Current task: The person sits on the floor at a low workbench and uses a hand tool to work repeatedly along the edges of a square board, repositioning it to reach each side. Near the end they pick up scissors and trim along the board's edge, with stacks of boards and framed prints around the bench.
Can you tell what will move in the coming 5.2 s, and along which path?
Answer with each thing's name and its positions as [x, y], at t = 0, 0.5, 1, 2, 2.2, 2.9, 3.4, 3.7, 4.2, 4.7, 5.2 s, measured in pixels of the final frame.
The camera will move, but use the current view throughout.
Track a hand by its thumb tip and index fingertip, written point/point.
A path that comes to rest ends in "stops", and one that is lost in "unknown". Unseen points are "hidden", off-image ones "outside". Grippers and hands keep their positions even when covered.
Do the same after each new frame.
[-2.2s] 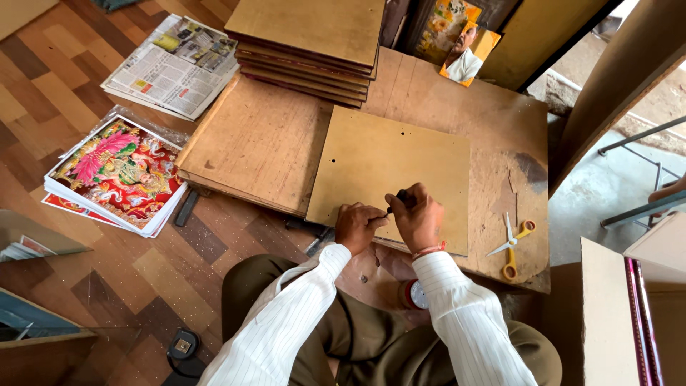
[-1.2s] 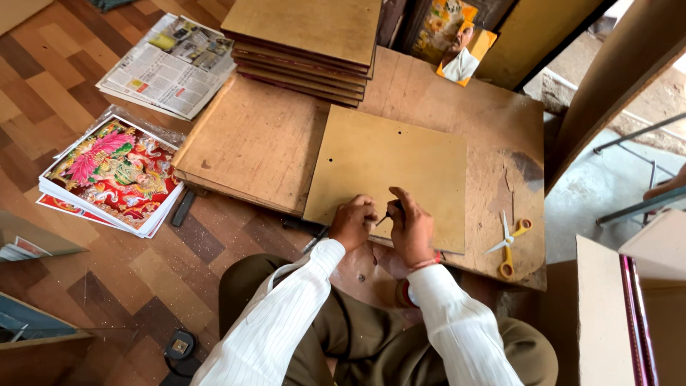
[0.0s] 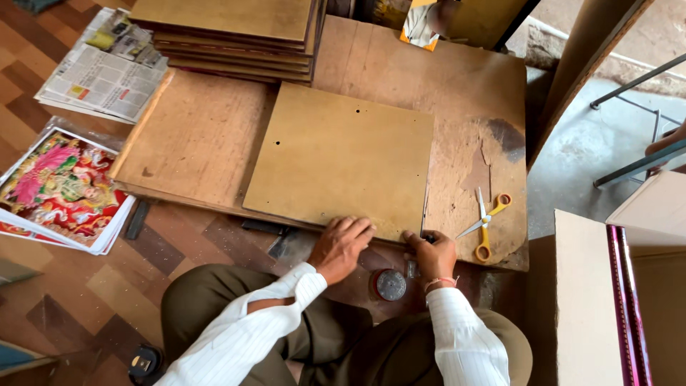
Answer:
black-handled screwdriver: [428, 238] [428, 232] [425, 225] [421, 236] [423, 242] [460, 246] [457, 250] [455, 252] [452, 250] [451, 250] [441, 254]
left hand: [358, 243]/[370, 229] [366, 217]/[371, 209] [294, 179]/[267, 156] [292, 186]/[253, 154] [285, 192]/[265, 175] [298, 253]/[299, 255] [300, 250]/[301, 256] [295, 260]/[296, 260] [299, 259]/[301, 261] [301, 259]/[302, 260] [336, 264]/[333, 261]
right hand: [407, 232]/[413, 234] [406, 222]/[420, 221] [405, 216]/[415, 212] [402, 226]/[420, 219] [403, 230]/[421, 225] [447, 229]/[450, 230] [441, 237]/[444, 235] [440, 240]/[442, 239] [436, 240]/[437, 238] [435, 238]/[437, 235] [421, 244]/[423, 238]

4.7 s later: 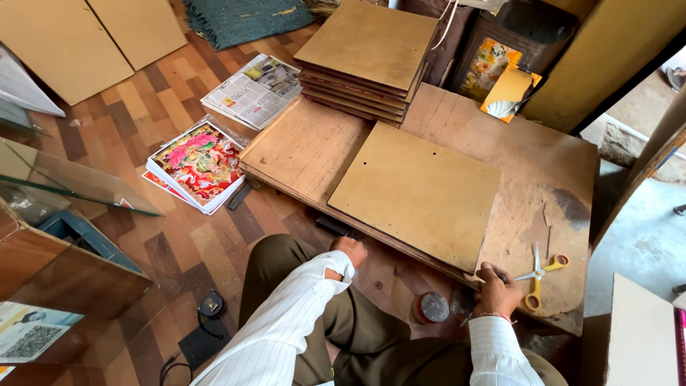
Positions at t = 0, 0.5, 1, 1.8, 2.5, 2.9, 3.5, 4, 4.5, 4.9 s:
tan square frame backing board: [417, 195] [417, 195] [417, 195] [412, 182] stops
black-handled screwdriver: [498, 279] [488, 275] [446, 295] [466, 257] [460, 257] [497, 272] [476, 269] [476, 272] [514, 265] [481, 250]
left hand: [358, 254]/[357, 256] [390, 260]/[386, 257] [423, 276]/[424, 284] [440, 242]/[448, 244] [438, 243]/[446, 244] [447, 245]/[447, 244] stops
right hand: [484, 264]/[487, 264] [471, 261]/[474, 258] [430, 284]/[430, 280] [462, 254]/[458, 247] [456, 255]/[452, 246] [482, 258]/[484, 255] [463, 260]/[467, 258] [462, 261]/[466, 263] [511, 256]/[527, 241] [476, 246]/[493, 229]

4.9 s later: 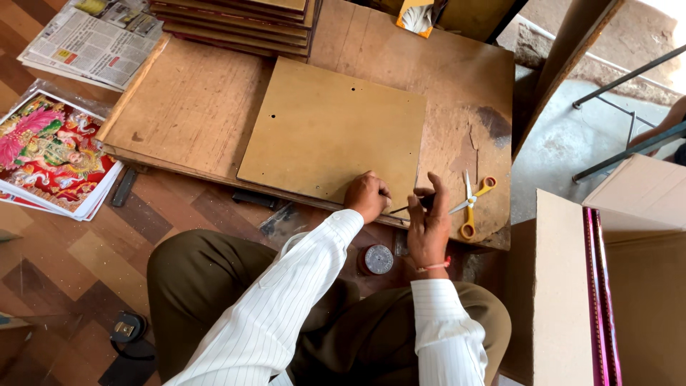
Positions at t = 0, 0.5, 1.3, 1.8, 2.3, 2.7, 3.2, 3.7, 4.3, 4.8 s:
black-handled screwdriver: [420, 204] [421, 195] [411, 192] [407, 189] [411, 190] [412, 190] [418, 189] [422, 190] [419, 187] [439, 203]
right hand: [415, 200]/[429, 178] [419, 197]/[436, 169] [413, 198]/[419, 166] [410, 195]/[409, 164] [412, 193]/[419, 166] [406, 189]/[423, 161] [412, 185]/[427, 165] [421, 183]/[432, 178] [411, 187]/[430, 166] [442, 196]/[459, 180]

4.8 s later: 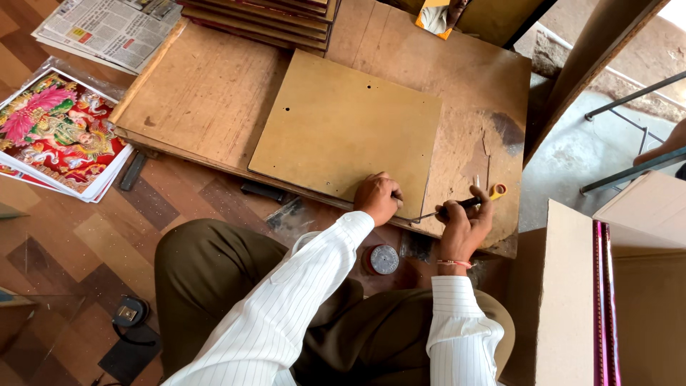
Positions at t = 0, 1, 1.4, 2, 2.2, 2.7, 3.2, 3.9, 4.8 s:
black-handled screwdriver: [450, 209] [432, 197] [426, 197] [424, 197] [425, 197] [427, 199] [425, 199] [424, 196] [431, 206]
right hand: [454, 202]/[471, 187] [429, 201]/[454, 175] [420, 199]/[448, 176] [419, 200]/[445, 177] [420, 201]/[446, 178] [416, 198]/[442, 187] [419, 199]/[442, 177] [420, 197]/[442, 170] [411, 198]/[433, 210]

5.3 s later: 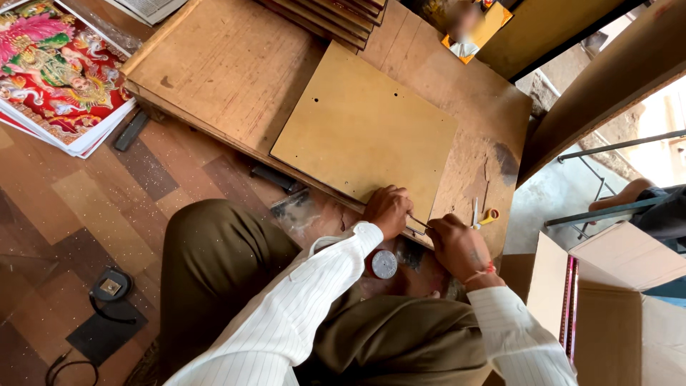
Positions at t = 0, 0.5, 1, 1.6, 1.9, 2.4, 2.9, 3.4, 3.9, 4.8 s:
tan square frame backing board: [368, 137] [363, 127] [357, 122] [358, 121] [357, 121] [358, 121] [359, 121] [358, 119] [353, 119] [352, 119]
black-handled screwdriver: [431, 227] [420, 217] [423, 214] [431, 220] [426, 215] [426, 212] [444, 225] [425, 214] [430, 210] [427, 207]
left hand: [402, 212]/[406, 216] [395, 210]/[402, 210] [393, 204]/[398, 208] [395, 206]/[400, 207] [396, 205]/[400, 207] [395, 205]/[400, 208] [398, 205]/[401, 207] [399, 207]/[401, 207] [400, 207]/[401, 206] [400, 201]/[403, 201]
right hand: [429, 231]/[428, 228] [424, 224]/[426, 224] [423, 220]/[418, 211] [428, 223]/[426, 217] [422, 217]/[420, 210] [421, 212]/[418, 208] [436, 214]/[432, 218] [424, 220]/[420, 212] [424, 212]/[425, 207] [429, 212]/[424, 208]

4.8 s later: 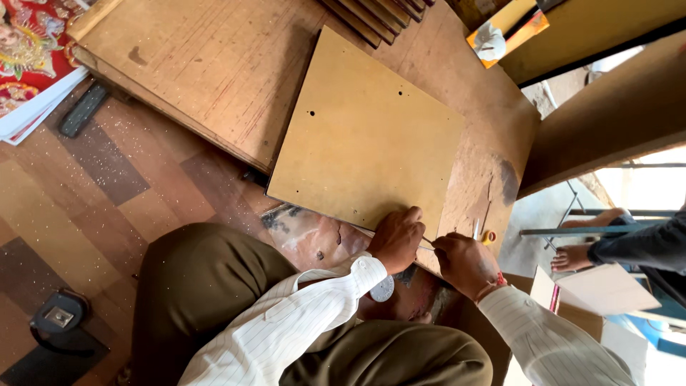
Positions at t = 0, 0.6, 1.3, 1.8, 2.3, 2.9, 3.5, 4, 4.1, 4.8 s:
black-handled screwdriver: [437, 247] [444, 248] [446, 244] [452, 253] [437, 244] [447, 245] [453, 254] [443, 244] [445, 245] [472, 251]
left hand: [410, 238]/[413, 238] [416, 242]/[415, 244] [412, 244]/[414, 244] [411, 240]/[415, 238] [414, 241]/[416, 241] [412, 244]/[416, 243] [412, 242]/[417, 240] [413, 241]/[418, 240] [414, 240]/[418, 239] [415, 226]/[421, 222]
right hand: [439, 253]/[434, 247] [440, 254]/[440, 246] [442, 239]/[443, 234] [440, 241]/[438, 246] [444, 259]/[440, 252] [439, 245]/[440, 239] [442, 244]/[438, 242] [439, 247]/[435, 241] [440, 243]/[437, 240] [447, 250]/[451, 248]

